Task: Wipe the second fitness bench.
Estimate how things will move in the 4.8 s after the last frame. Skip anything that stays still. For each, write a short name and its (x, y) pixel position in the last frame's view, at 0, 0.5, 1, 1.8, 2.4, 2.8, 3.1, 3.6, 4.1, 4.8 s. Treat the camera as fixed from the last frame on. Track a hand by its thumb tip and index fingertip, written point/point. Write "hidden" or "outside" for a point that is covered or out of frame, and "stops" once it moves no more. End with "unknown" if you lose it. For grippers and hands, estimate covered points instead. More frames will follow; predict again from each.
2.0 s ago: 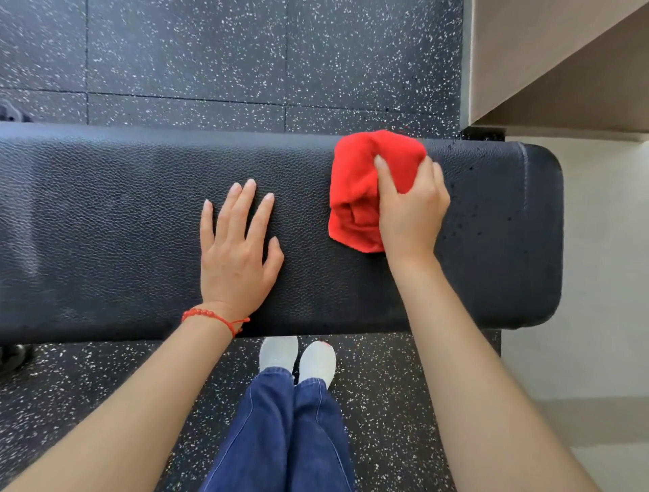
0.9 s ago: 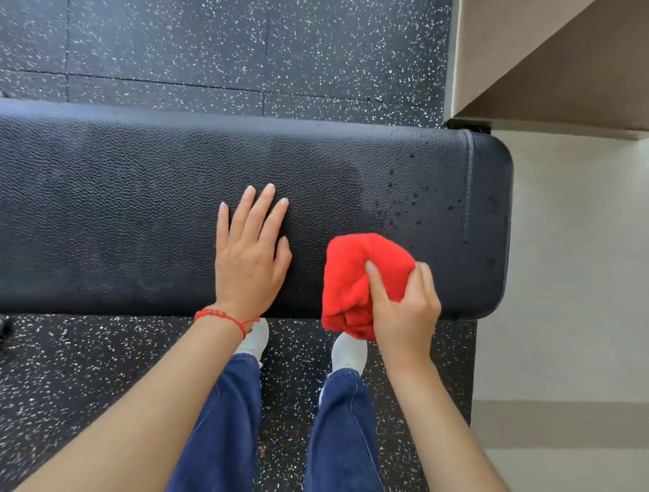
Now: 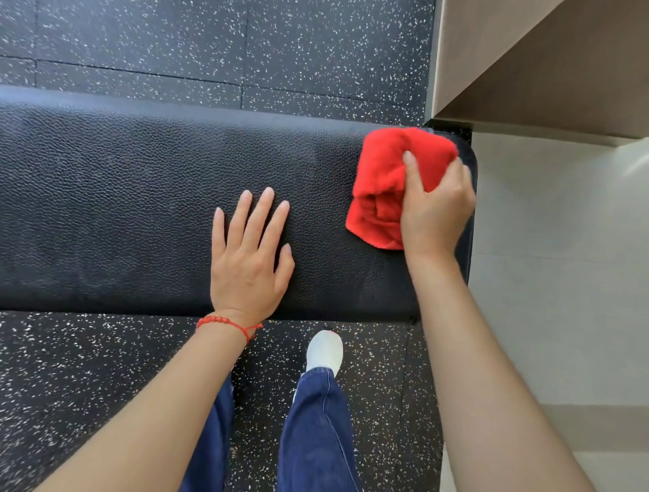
red towel: (396, 185) (339, 232) (412, 267) (358, 307) (358, 307) (362, 305) (362, 307) (370, 336) (319, 341) (239, 342)
left hand: (282, 237)/(280, 199) (281, 239)/(278, 200) (282, 240)/(279, 201) (255, 287)/(246, 251) (256, 286)/(248, 251) (253, 284)/(243, 254) (254, 284)/(242, 255) (248, 293)/(230, 259) (233, 296)/(220, 261) (143, 298)/(121, 260)
right hand: (411, 153)/(432, 173) (348, 203)/(370, 210) (424, 242)/(440, 251) (363, 296)/(385, 277) (365, 301)/(384, 272) (366, 300)/(386, 274) (367, 310)/(386, 283) (376, 346)/(396, 322) (328, 344)/(351, 333) (245, 353)/(272, 335)

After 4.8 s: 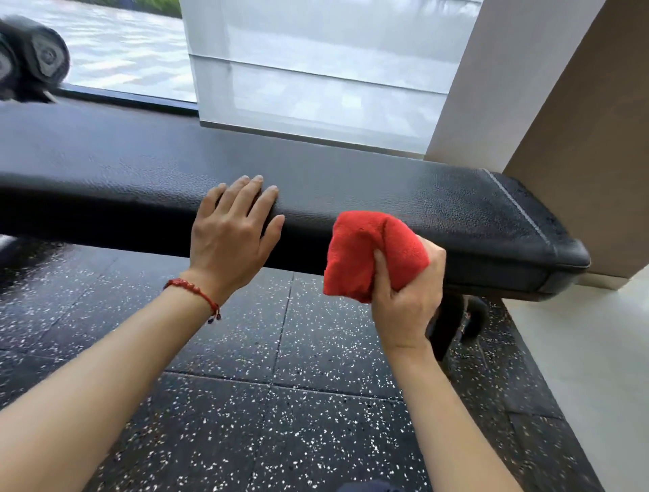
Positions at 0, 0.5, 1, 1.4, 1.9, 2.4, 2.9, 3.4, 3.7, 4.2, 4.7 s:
red towel: (371, 254) (366, 259) (355, 262) (247, 243) (241, 239) (254, 246) (174, 236) (141, 240) (114, 236) (50, 229) (69, 236)
left hand: (279, 207)/(265, 186) (263, 200)/(255, 186) (246, 201)/(245, 186) (158, 187)/(154, 169) (152, 184)/(145, 169) (70, 168)/(66, 155) (55, 164)/(52, 153) (22, 161)/(23, 150) (6, 160)/(10, 149) outside outside
right hand: (386, 247)/(412, 234) (378, 254)/(397, 255) (366, 254)/(391, 257) (251, 230)/(281, 221) (242, 222)/(273, 214) (249, 232)/(279, 214) (170, 221)/(191, 196) (135, 224)/(153, 197) (111, 221)/(123, 193) (39, 214)/(55, 184) (53, 219)/(77, 194)

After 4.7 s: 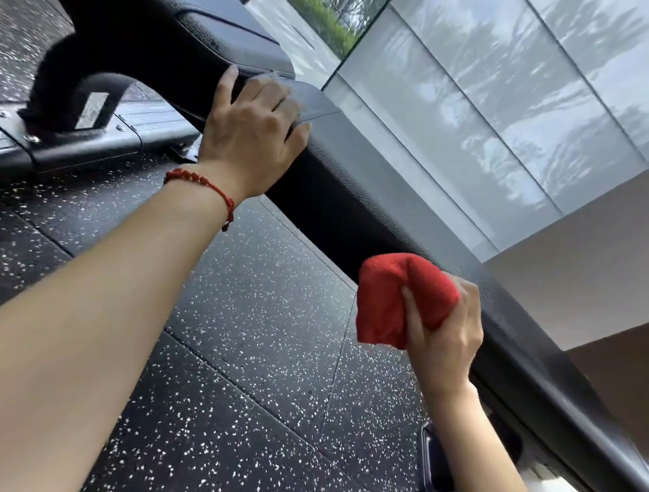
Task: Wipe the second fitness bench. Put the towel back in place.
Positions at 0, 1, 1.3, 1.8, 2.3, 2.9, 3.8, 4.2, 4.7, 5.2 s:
red towel: (402, 297) (353, 257) (355, 258) (355, 313) (377, 425) outside hidden hidden hidden hidden
left hand: (307, 118)/(294, 95) (275, 120)/(270, 92) (294, 150)/(284, 114) (247, 252)/(226, 210) (295, 401)/(269, 372) outside unknown
right hand: (411, 282)/(437, 272) (360, 241)/(391, 223) (362, 240)/(393, 223) (361, 295)/(378, 277) (375, 410)/(387, 395) outside/(536, 476) unknown

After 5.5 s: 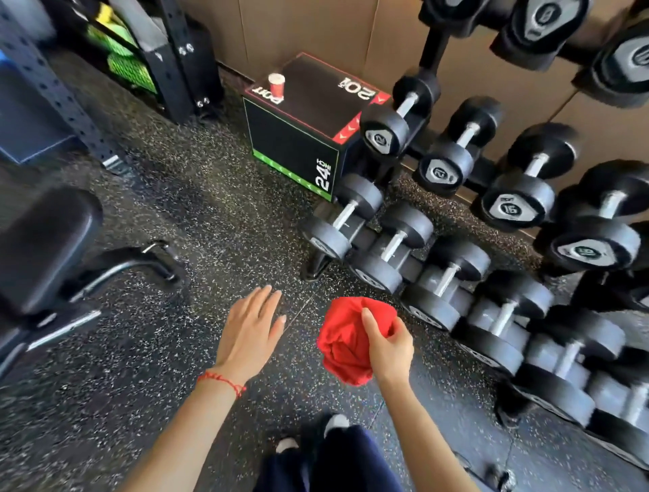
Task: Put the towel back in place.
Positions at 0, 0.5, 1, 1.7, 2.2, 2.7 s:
red towel: (353, 338) (325, 215) (287, 149) (260, 88) (300, 70) (304, 81)
left hand: (284, 306)/(271, 302) (270, 196)/(259, 210) (247, 127)/(241, 146) (222, 65)/(221, 81) (267, 48)/(263, 59) (278, 57)/(277, 64)
right hand: (365, 308)/(370, 320) (332, 188)/(338, 203) (293, 127)/(300, 140) (266, 76)/(272, 86) (305, 65)/(309, 68) (308, 79)/(312, 81)

